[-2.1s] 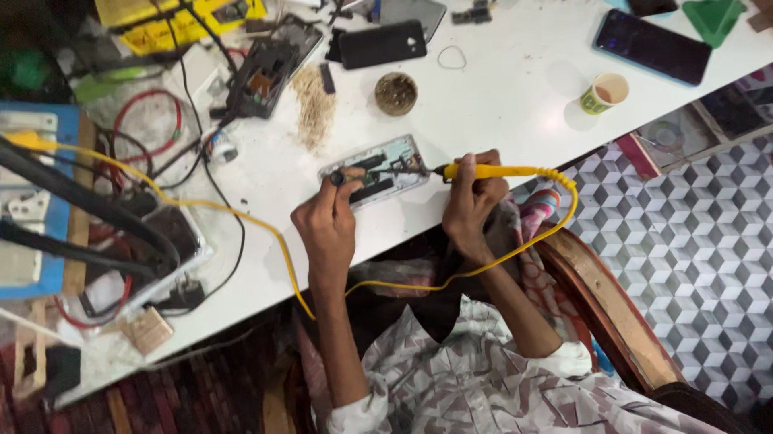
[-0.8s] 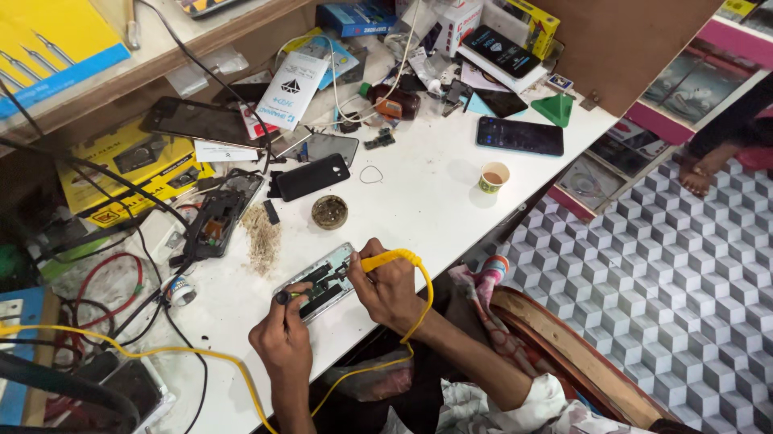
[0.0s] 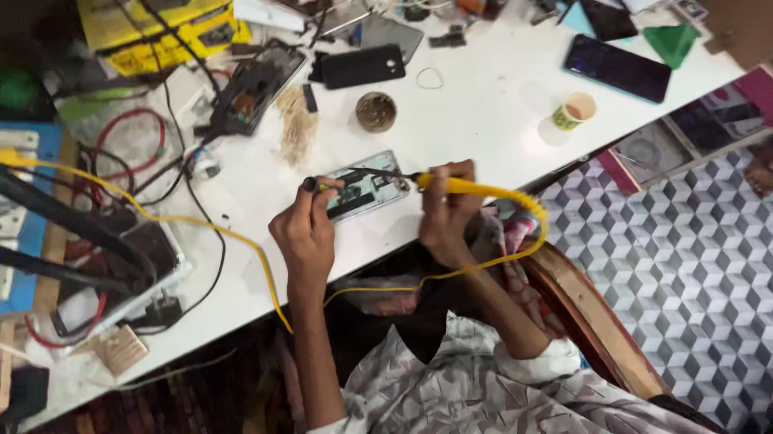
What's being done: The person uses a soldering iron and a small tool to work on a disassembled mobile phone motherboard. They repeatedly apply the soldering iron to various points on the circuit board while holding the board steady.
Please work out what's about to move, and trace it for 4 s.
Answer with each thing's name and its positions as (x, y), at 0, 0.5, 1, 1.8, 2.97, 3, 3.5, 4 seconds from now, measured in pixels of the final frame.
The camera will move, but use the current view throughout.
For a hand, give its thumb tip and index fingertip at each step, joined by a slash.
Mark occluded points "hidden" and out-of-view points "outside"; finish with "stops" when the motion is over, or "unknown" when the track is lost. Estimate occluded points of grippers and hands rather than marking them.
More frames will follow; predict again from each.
yellow soldering iron: (444, 183) (453, 183) (460, 184) (407, 161) (401, 178) (399, 180) (405, 179) (408, 182)
right hand: (440, 165)/(438, 175) (465, 165)/(453, 176) (465, 171)/(457, 184) (384, 173)/(384, 156) (377, 164)/(388, 176) (376, 164)/(387, 177) (382, 194)/(382, 162) (384, 189)/(385, 162)

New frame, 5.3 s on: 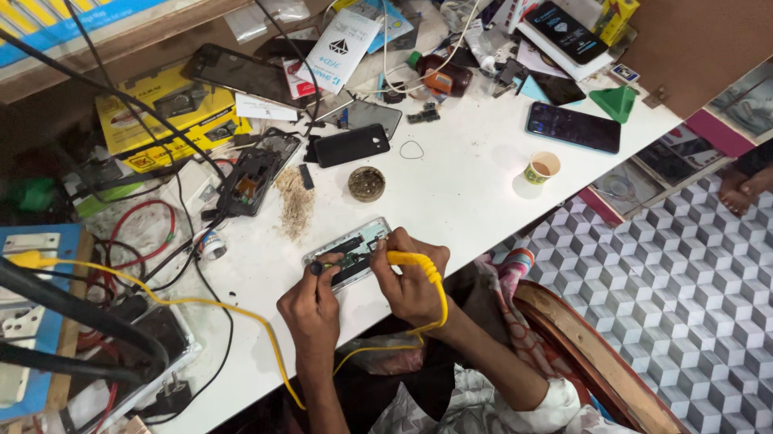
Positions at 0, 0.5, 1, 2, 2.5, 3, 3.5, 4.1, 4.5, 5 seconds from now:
yellow soldering iron: (400, 258) (412, 249) (447, 192) (462, 195) (472, 197) (482, 199) (492, 202) (465, 231) (453, 235) (457, 240)
small black and green screwdriver: (325, 266) (325, 261) (330, 267) (326, 268) (329, 271) (324, 268) (326, 276) (294, 283) (305, 284) (319, 286)
small green circuit board: (349, 260) (349, 260) (349, 260) (349, 260) (349, 260) (349, 260) (349, 260) (349, 260) (349, 260) (364, 274)
left hand: (326, 266)/(333, 258) (325, 266)/(332, 258) (327, 268)/(334, 257) (330, 269)/(335, 259) (327, 271)/(335, 259) (325, 271)/(331, 262) (324, 269)/(333, 260) (296, 286)/(301, 278) (302, 283)/(308, 272) (320, 285)/(326, 282)
right hand: (377, 253)/(378, 242) (400, 244)/(399, 242) (440, 189)/(443, 189) (459, 182)/(456, 182) outside outside (501, 201)/(488, 182) (479, 209)/(461, 227) (464, 215)/(452, 232) (471, 220)/(462, 231)

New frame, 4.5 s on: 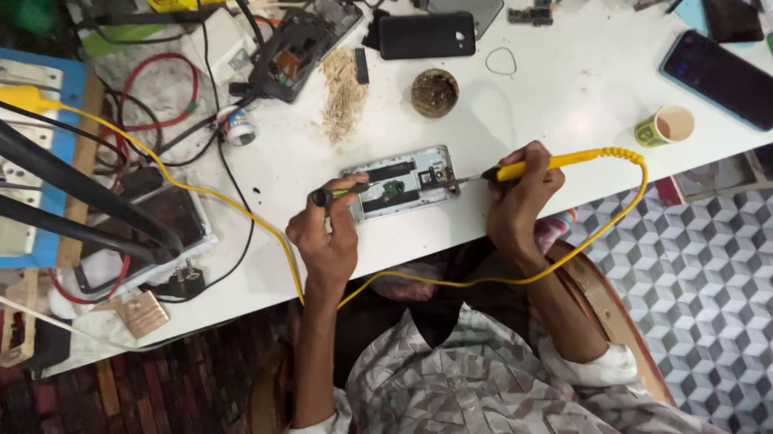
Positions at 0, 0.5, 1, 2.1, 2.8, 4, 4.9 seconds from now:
yellow soldering iron: (517, 170) (520, 177) (519, 170) (503, 179) (508, 172) (500, 176) (472, 174)
small black and green screwdriver: (342, 193) (355, 197) (337, 194) (351, 166) (359, 174) (357, 177) (355, 181)
small green circuit board: (393, 189) (409, 194) (402, 190) (389, 187) stops
left hand: (339, 191)/(347, 180) (356, 196)/(363, 194) (337, 198)/(342, 192) (354, 168)/(359, 159) (356, 178)/(364, 171) (348, 188)/(360, 173) (352, 181)/(358, 174)
right hand: (539, 148)/(517, 166) (547, 157)/(530, 167) (542, 145)/(517, 164) (520, 151)/(495, 174) (534, 146)/(511, 169) (527, 154)/(499, 176) (468, 141)/(457, 170)

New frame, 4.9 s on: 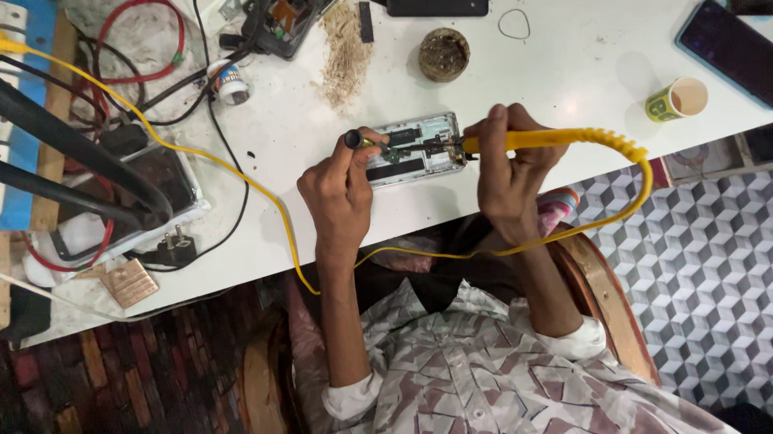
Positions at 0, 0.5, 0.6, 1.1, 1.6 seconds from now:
yellow soldering iron: (495, 142) (452, 139) (450, 121) (496, 170) (546, 140)
right hand: (496, 105)/(476, 138) (414, 135)/(405, 124) (411, 126)/(401, 112) (467, 159)/(474, 162) (548, 131)/(541, 128)

